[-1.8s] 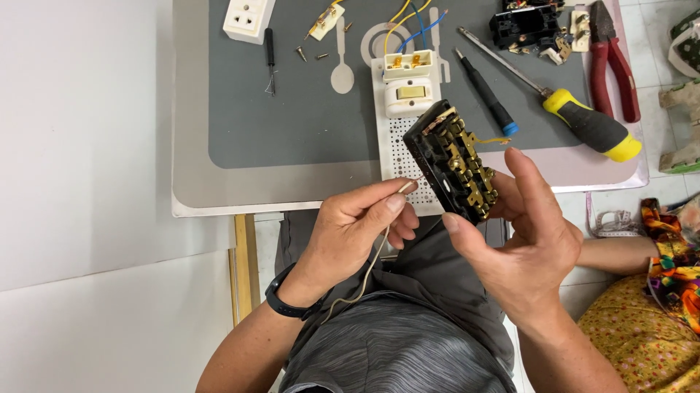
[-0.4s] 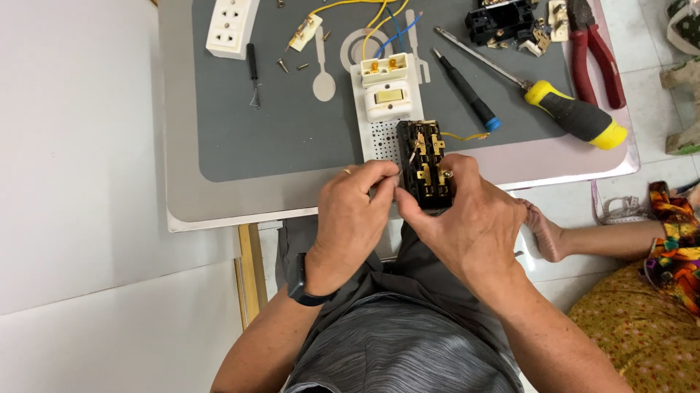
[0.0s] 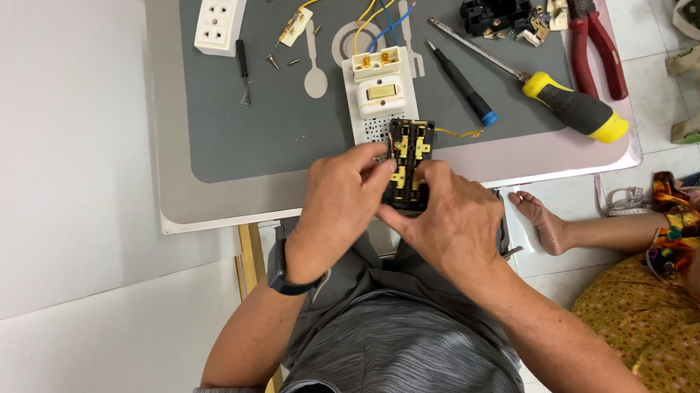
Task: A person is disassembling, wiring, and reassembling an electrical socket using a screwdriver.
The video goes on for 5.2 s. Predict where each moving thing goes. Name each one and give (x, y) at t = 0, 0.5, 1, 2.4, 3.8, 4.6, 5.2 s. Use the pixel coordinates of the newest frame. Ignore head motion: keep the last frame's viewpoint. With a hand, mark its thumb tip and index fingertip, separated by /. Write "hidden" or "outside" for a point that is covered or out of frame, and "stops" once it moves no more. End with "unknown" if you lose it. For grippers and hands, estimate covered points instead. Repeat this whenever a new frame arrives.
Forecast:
white wire: (320, 286) (339, 234) (344, 233) (393, 131) (395, 135) (355, 203) (325, 253)
left hand: (388, 162)/(391, 153) (389, 138)/(397, 145) (387, 160)/(377, 176) (418, 191)/(381, 145) (412, 185)/(387, 151) (422, 184)/(388, 155) (416, 181)/(393, 152)
right hand: (379, 200)/(428, 173) (404, 194)/(420, 140) (420, 141)/(396, 115) (410, 136)/(407, 153) (406, 133)/(405, 140) (399, 141)/(404, 143) (394, 146)/(399, 156)

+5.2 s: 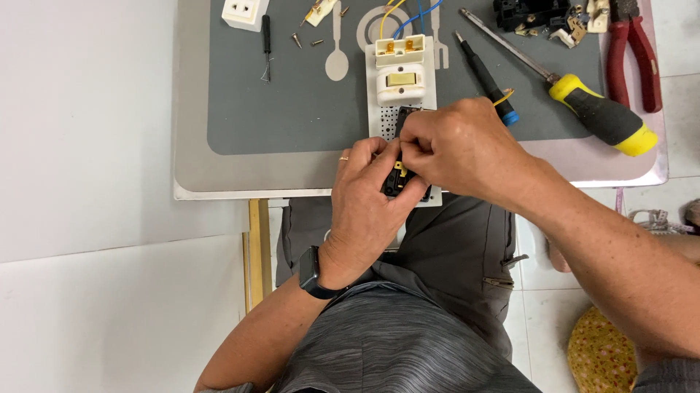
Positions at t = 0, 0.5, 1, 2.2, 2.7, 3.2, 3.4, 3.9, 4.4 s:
black socket base with brass contacts: (407, 156) (413, 150) (414, 150) (417, 150) (418, 149) (421, 147) (420, 147) (419, 147) (434, 167)
white wire: (327, 235) (325, 230) (326, 228) hidden (326, 224) (327, 214) (324, 214) (324, 213) (358, 183)
small black screwdriver with blue cap: (488, 81) (488, 81) (488, 81) (488, 81) (485, 82) (552, 98) (460, 103) (439, 102) (430, 89)
left hand: (426, 173)/(406, 141) (428, 172)/(405, 140) (425, 171)/(402, 129) (422, 181)/(402, 143) (437, 172)/(402, 126) (442, 169)/(414, 141) (438, 169)/(413, 141) (436, 167)/(411, 141) (412, 136)/(403, 145)
right hand: (409, 135)/(412, 146) (427, 146)/(409, 131) (426, 156)/(414, 137) (418, 185)/(404, 139) (501, 114)/(514, 98) (642, 77)/(597, 76) (496, 75)/(490, 77) (458, 82)/(462, 77) (404, 90)/(422, 75)

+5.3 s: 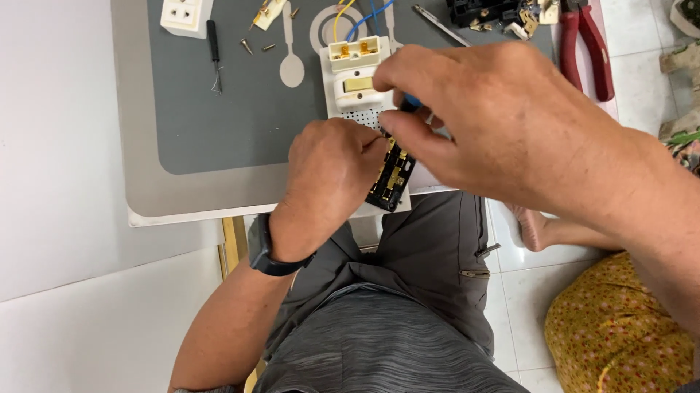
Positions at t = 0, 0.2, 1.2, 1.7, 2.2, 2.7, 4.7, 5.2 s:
black socket base with brass contacts: (394, 170) (394, 169) (400, 161) (398, 162) (400, 163) (400, 160) (399, 152) (399, 149)
white wire: (381, 136) (381, 139) (389, 135) hidden hidden hidden (303, 227) (300, 224)
small black screwdriver with blue cap: (405, 109) (402, 109) (411, 88) (406, 87) (409, 99) (415, 92) (407, 95) (416, 93)
left hand: (365, 144)/(343, 158) (363, 146)/(342, 163) (365, 141)/(357, 166) (366, 139)/(356, 167) (371, 139)/(360, 167) (369, 137)/(362, 166) (409, 155)/(382, 146) (407, 153)/(381, 144)
right hand: (391, 114)/(394, 91) (416, 99)/(418, 94) (431, 67)/(468, 86) (411, 77)/(455, 65) (402, 85)/(463, 70) (395, 91)/(453, 63) (399, 100)/(447, 92) (407, 96)/(441, 75)

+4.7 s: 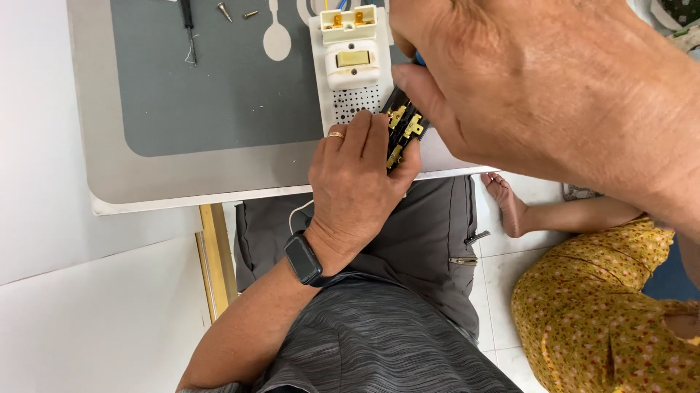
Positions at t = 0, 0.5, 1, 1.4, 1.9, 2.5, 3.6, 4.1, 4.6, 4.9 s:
black socket base with brass contacts: (400, 131) (397, 128) (398, 136) (403, 140) (406, 140) (405, 136) (402, 133) (414, 130) (268, 132) (231, 106)
white wire: (295, 212) (292, 209) (288, 208) hidden hidden hidden hidden (293, 208) (266, 259) (251, 288)
small black screwdriver with blue cap: (416, 66) (427, 64) (423, 59) (426, 64) (420, 60) (437, 66) (444, 58) (500, 128) (461, 75) (460, 78)
left hand: (411, 135)/(382, 125) (410, 133)/(381, 122) (385, 118)/(383, 128) (378, 114)/(361, 147) (373, 116)/(362, 145) (381, 117)/(377, 136) (381, 112)/(377, 138) (413, 163)/(385, 105) (292, 156)/(233, 116) (275, 118)/(207, 92)
right hand: (407, 71)/(462, 62) (415, 68)/(456, 42) (397, 55)/(438, 33) (415, 57)/(438, 57) (399, 67)/(458, 45) (420, 79)/(445, 45) (415, 67)/(456, 57) (514, 166)/(493, 156) (472, 106)/(471, 87) (439, 221)/(429, 231)

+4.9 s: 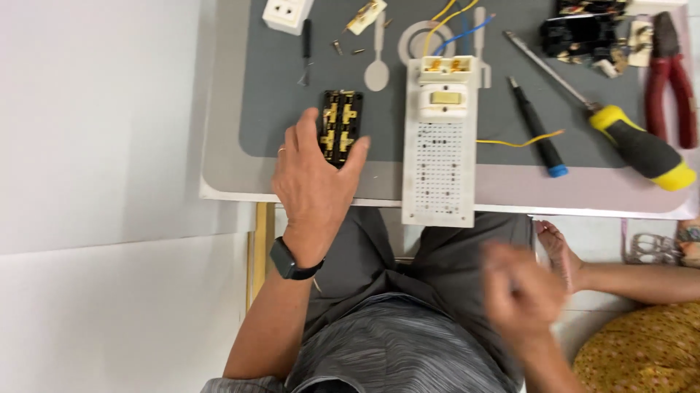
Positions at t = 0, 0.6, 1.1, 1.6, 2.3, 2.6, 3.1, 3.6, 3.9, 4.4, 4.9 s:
black socket base with brass contacts: (340, 129) (331, 130) (333, 132) (601, 209) (470, 213) (456, 206) (477, 195) (476, 196) (483, 188) (488, 183) (498, 194)
white wire: (317, 286) (269, 207) (271, 223) (480, 235) (454, 177) (447, 172) (421, 159) (404, 160) (434, 161) (417, 151) (416, 191)
left hand: (363, 142)/(313, 114) (280, 269)/(288, 265) (235, 309)/(243, 289) (356, 172)/(350, 187) (455, 125)/(452, 129) (453, 119)/(445, 134) (431, 124)/(436, 117) (434, 123)/(434, 132) (430, 120)/(426, 135) (429, 124)/(428, 143) (437, 143)/(431, 139)
right hand: (500, 256)/(488, 264) (352, 244)/(348, 216) (348, 179)/(302, 98) (562, 282)/(573, 130) (453, 264)/(452, 179) (448, 251)/(441, 178) (487, 242)/(475, 250) (471, 224)/(458, 226) (490, 214)/(459, 211) (465, 209)/(455, 203) (462, 222)/(458, 218)

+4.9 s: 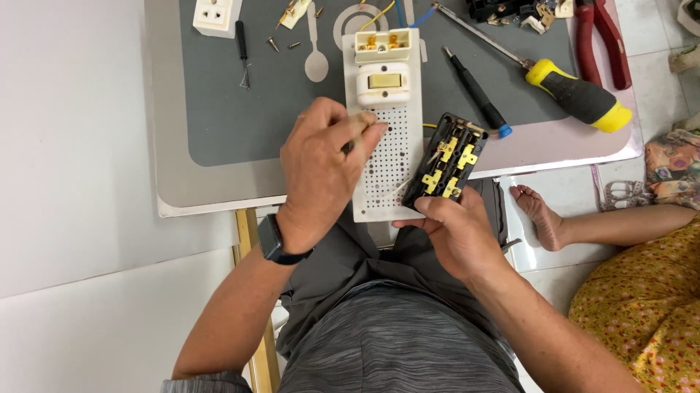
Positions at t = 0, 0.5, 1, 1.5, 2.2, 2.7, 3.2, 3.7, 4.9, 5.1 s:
black socket base with brass contacts: (447, 164) (452, 161) (496, 134) (445, 145) (407, 166) (410, 153) (399, 167) (399, 150) (386, 164) (394, 162)
white wire: (366, 175) (343, 163) (439, 173) (361, 234) (360, 162) (370, 177) (358, 180) (365, 180) (347, 189) (370, 186)
white perforated board with switch and fuse holder: (385, 126) (381, 130) (420, 91) (378, 129) (377, 131) (357, 152) (356, 147) (356, 144) (357, 144) (360, 139)
left hand: (378, 123)/(372, 121) (347, 140)/(338, 122) (378, 185)/(390, 178) (341, 260)/(332, 280) (378, 217)/(382, 221) (362, 224)/(365, 232) (383, 207)/(385, 219) (365, 214)/(366, 233) (333, 202)/(326, 201) (362, 159)/(351, 176)
right hand: (417, 198)/(415, 195) (442, 188)/(418, 182) (482, 182)/(452, 160) (429, 173)/(420, 171) (410, 196)/(408, 205) (427, 164)/(410, 189) (402, 193)/(428, 216) (399, 192)/(410, 131) (382, 206)/(404, 152) (384, 208)/(397, 156)

